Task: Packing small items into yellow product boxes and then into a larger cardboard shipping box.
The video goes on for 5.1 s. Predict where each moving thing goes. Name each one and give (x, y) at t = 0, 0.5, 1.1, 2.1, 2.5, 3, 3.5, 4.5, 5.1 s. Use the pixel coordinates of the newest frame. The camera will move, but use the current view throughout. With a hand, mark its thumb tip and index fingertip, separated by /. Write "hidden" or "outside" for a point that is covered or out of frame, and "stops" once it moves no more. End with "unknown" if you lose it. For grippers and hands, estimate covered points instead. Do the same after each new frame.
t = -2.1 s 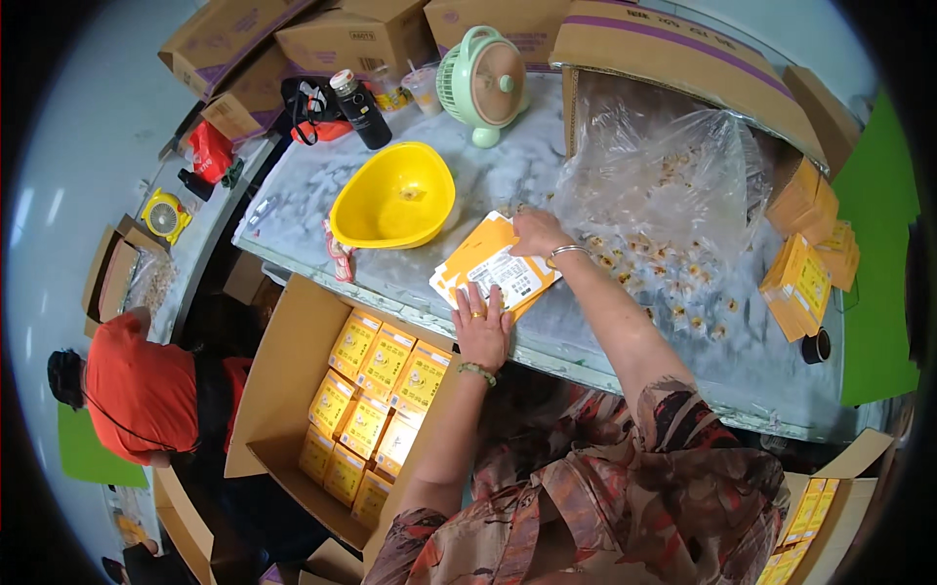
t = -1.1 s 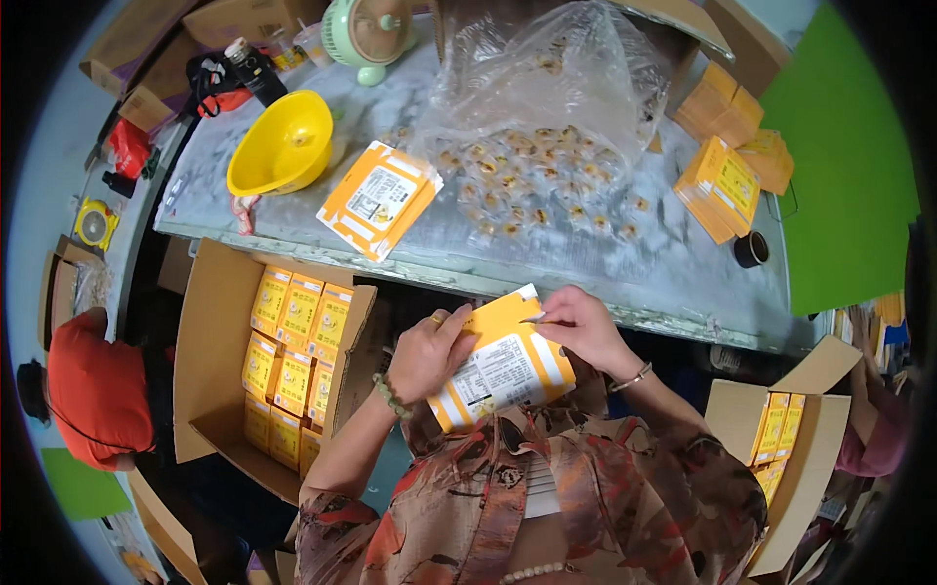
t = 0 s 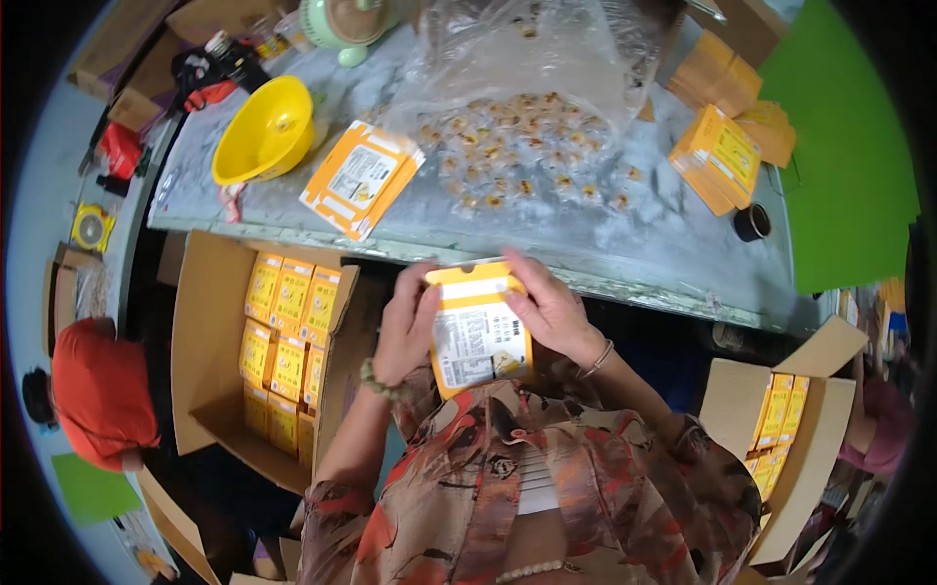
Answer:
yellow product box: (477, 331) (464, 335) (451, 277) (481, 203) (539, 204) (541, 193) (363, 223) (410, 226) (417, 228)
handful of wrapped candies: hidden hidden (557, 185) (608, 218) (601, 230) hidden hidden hidden hidden
handful of wrapped candies: hidden hidden hidden hidden hidden hidden (475, 191) (562, 217) (570, 223)
left hand: (429, 292)/(436, 274) (430, 327)/(438, 309) (396, 276)/(402, 265) (438, 209)/(440, 201) (503, 206)/(501, 200) (487, 217)/(502, 209) (326, 271)/(343, 250) (362, 260)/(381, 249) (368, 261)/(386, 249)
right hand: (507, 296)/(496, 266) (559, 230)/(571, 207) (539, 198)/(557, 174) (637, 247)/(646, 193) (592, 250)/(603, 201) (592, 231)/(597, 165) (479, 209)/(479, 175) (574, 208)/(569, 196) (592, 204)/(593, 178)

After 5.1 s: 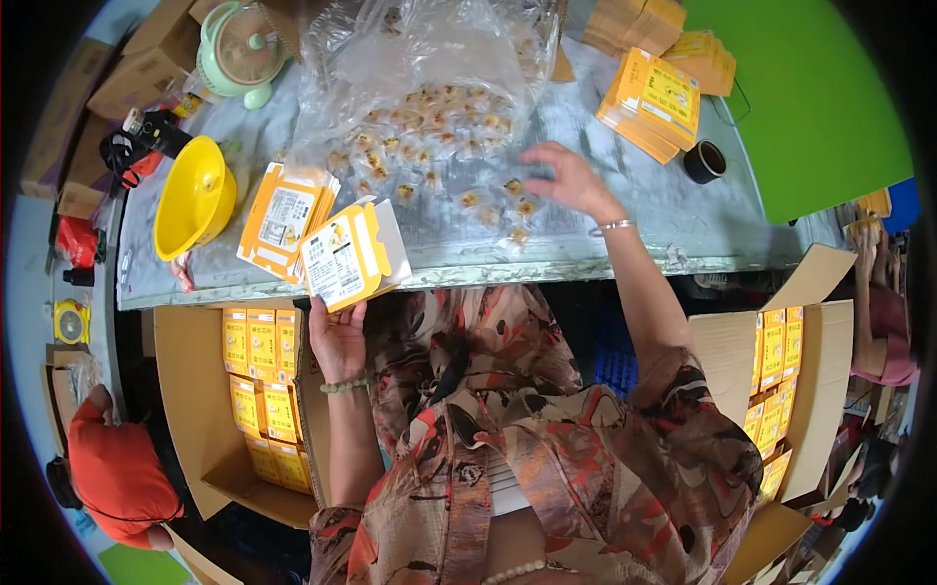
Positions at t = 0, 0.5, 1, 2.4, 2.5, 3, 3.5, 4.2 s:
yellow product box: (351, 256) (362, 250) (366, 246) (483, 192) (488, 195) (471, 196) (495, 191) (494, 273)
handful of wrapped candies: (505, 212) (527, 214) (526, 209) (553, 209) (557, 208) (551, 208) hidden hidden
left hand: (312, 300)/(328, 284) (321, 294)/(337, 277) (323, 288)/(339, 272) (443, 206)/(441, 199) (444, 210)/(446, 203) (435, 214)/(432, 205) (452, 211)/(455, 204) (426, 276)/(392, 219)
right hand: (523, 187)/(519, 158) (525, 217)/(526, 183) (522, 222)/(519, 197) (546, 231)/(543, 191) (544, 228)/(544, 188) (558, 227)/(560, 184) (546, 218)/(540, 177) (523, 246)/(483, 212)

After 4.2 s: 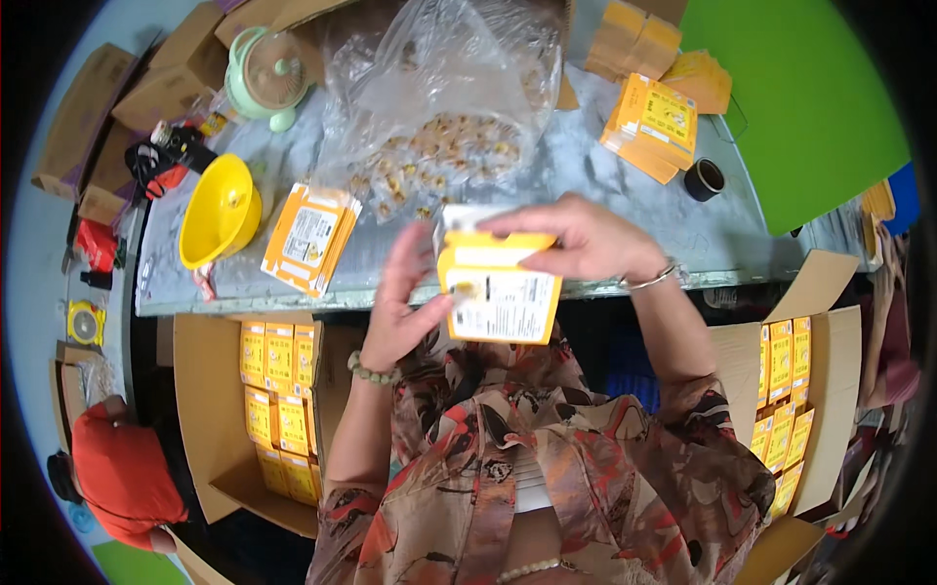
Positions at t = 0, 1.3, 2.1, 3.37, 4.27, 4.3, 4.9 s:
yellow product box: (499, 285) (461, 379) (263, 374) hidden hidden hidden hidden
yellow product box: (310, 237) (310, 237) (310, 237) (306, 237) (302, 237) (296, 243) (470, 328)
left hand: (437, 289)/(407, 237) (437, 381)/(437, 359) (252, 414)/(257, 392) (258, 332)/(238, 330) (326, 271)/(294, 255) (318, 272)/(284, 258) (423, 320)/(418, 323)
right hand: (524, 259)/(488, 228) (493, 363)/(479, 336) (395, 306)/(366, 263) (327, 243)/(323, 240) (295, 199)/(294, 186) (291, 199)/(289, 187) (495, 286)/(492, 282)

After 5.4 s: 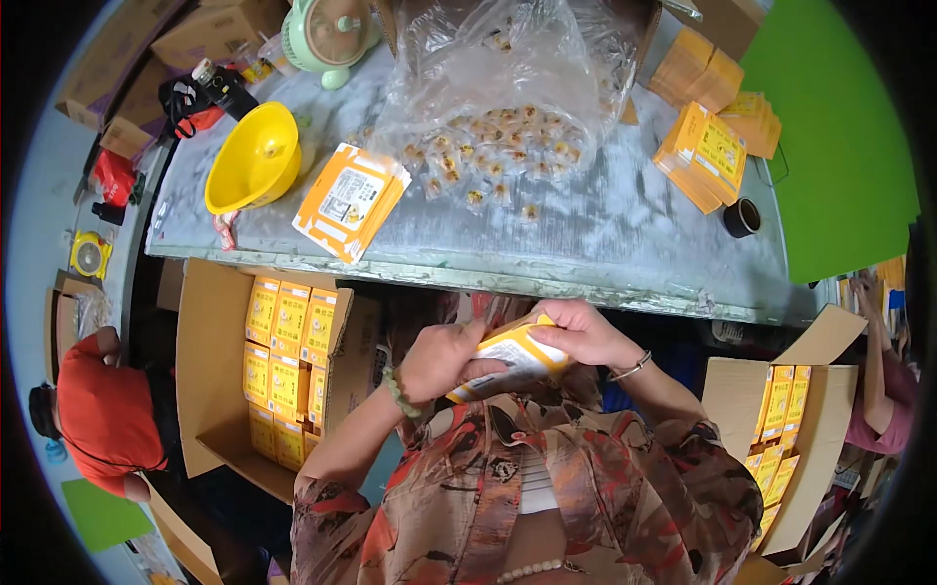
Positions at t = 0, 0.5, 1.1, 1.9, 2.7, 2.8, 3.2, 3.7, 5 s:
yellow product box: (505, 361) (478, 334) (484, 342) (436, 324) (454, 204) (469, 199) (487, 197) (430, 228) (511, 203)
handful of wrapped candies: hidden hidden hidden (492, 179) (543, 226) (537, 219) hidden hidden hidden
handful of wrapped candies: hidden hidden hidden hidden hidden hidden hidden (539, 167) (566, 226)
left hand: (490, 357)/(484, 323) (438, 316)/(431, 285) (437, 312)/(445, 300) (391, 320)/(398, 302) (404, 218)/(407, 209) (422, 212)/(423, 204) (432, 228)/(443, 222) (378, 264)/(391, 252) (458, 215)/(457, 206)
right hand: (534, 330)/(520, 325) (517, 309)/(518, 269) (522, 311)/(502, 295) (478, 201)/(484, 171) (573, 260)/(584, 203) (554, 258)/(563, 200) (509, 226)/(507, 189) (526, 192)/(534, 167) (576, 251)/(574, 205)

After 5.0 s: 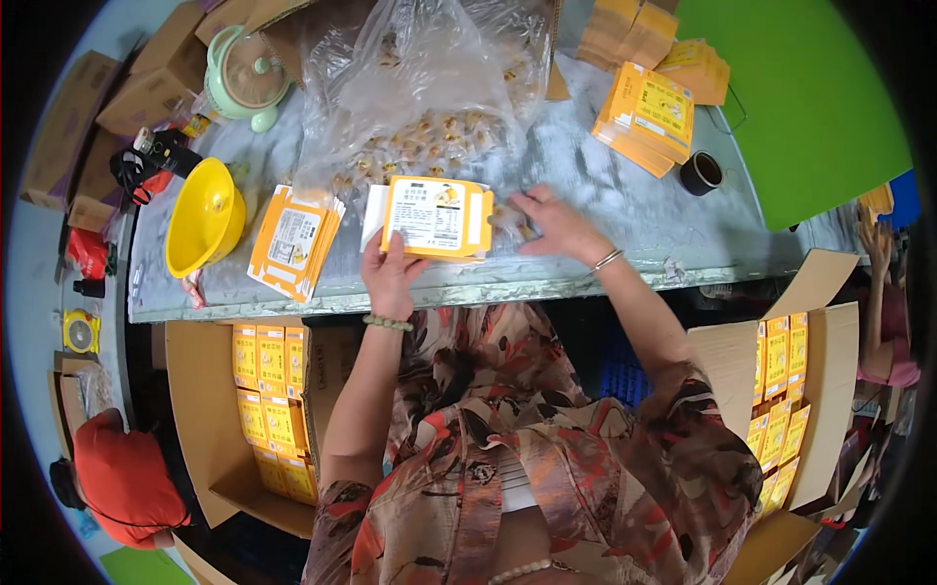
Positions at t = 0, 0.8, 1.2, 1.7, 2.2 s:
yellow product box: (435, 218) (456, 311) (440, 358) (438, 384) (417, 337)
left hand: (395, 236)/(395, 226) (416, 312)/(380, 258) (403, 356)/(391, 325) (403, 383)/(408, 361) (338, 344)/(373, 334)
right hand: (526, 246)/(515, 199) (472, 261)/(456, 243) (467, 324)/(459, 299) (474, 362)/(456, 343) (446, 371)/(423, 289)

